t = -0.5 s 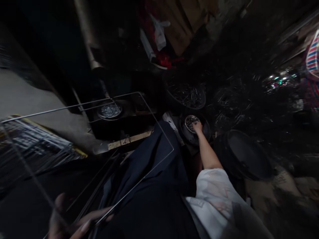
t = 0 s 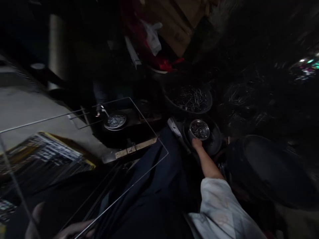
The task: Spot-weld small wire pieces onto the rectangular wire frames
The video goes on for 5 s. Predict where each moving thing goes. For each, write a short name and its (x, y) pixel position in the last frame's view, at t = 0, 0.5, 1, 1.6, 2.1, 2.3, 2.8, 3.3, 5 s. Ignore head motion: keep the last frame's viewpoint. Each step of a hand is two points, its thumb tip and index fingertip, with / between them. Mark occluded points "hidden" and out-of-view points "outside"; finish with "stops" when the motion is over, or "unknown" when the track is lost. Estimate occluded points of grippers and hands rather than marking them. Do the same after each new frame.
rectangular wire frame: hidden (96, 158) (103, 152) (106, 152) (104, 147) (105, 147) (105, 145) (76, 103) (90, 175)
U-shaped wire piece: hidden (78, 121) (86, 119) (88, 117) (88, 113) (88, 113) (86, 111) (52, 68) (90, 132)
straight wire rod: hidden hidden (120, 150) (110, 146) (110, 142) (111, 142) (109, 142) (88, 108) (105, 163)

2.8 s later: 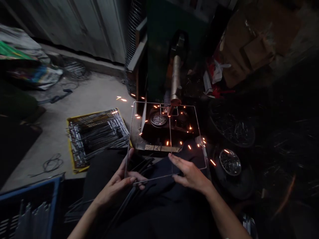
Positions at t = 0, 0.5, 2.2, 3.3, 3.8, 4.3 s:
rectangular wire frame: (167, 138) (165, 105) (150, 155) hidden hidden hidden
U-shaped wire piece: (169, 112) (168, 84) (162, 124) hidden hidden hidden
straight wire rod: (170, 137) (169, 110) (160, 151) hidden hidden hidden
left hand: (135, 176)/(130, 154) (141, 131)/(136, 114) unknown
right hand: (175, 177)/(169, 156) (174, 134)/(173, 120) (194, 188)/(192, 187) (236, 162)/(236, 162) (229, 158)/(231, 160) (224, 152)/(221, 149)

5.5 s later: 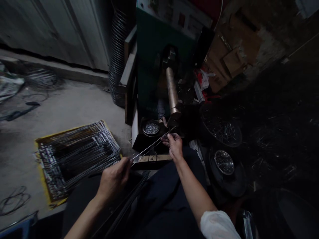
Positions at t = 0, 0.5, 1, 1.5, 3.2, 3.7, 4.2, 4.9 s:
rectangular wire frame: (149, 149) (148, 146) (148, 144) (147, 145) hidden hidden (157, 143) (158, 141)
short metal pin: (168, 133) (167, 131) (167, 129) (167, 129) hidden hidden (178, 126) (178, 126)
right hand: (168, 133)/(169, 135) (167, 132)/(169, 133) (167, 130)/(169, 132) (167, 129)/(168, 131) (219, 160)/(221, 159) (221, 157)/(221, 159) (222, 160)/(223, 160) (224, 162)/(222, 160)

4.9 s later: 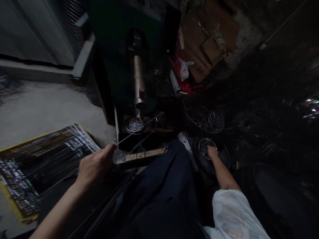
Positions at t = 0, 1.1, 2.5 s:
rectangular wire frame: (136, 137) (140, 129) (145, 122)
short metal pin: (157, 119) (163, 108) (167, 105)
left hand: (109, 154)/(113, 152) (129, 137)/(131, 136) (135, 128)/(136, 128)
right hand: (209, 149)/(207, 148) (140, 126)/(142, 128) (146, 119)/(147, 123)

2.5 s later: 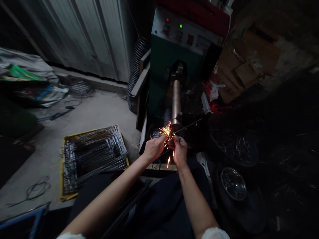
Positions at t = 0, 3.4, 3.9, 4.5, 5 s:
rectangular wire frame: hidden hidden hidden (138, 170) (151, 174)
U-shaped wire piece: hidden (238, 142) (235, 144) (215, 152) (206, 170)
right hand: (175, 135)/(174, 138) (235, 143)/(235, 141) (229, 149)/(228, 146) (217, 158)/(215, 153) (217, 173)/(215, 168)

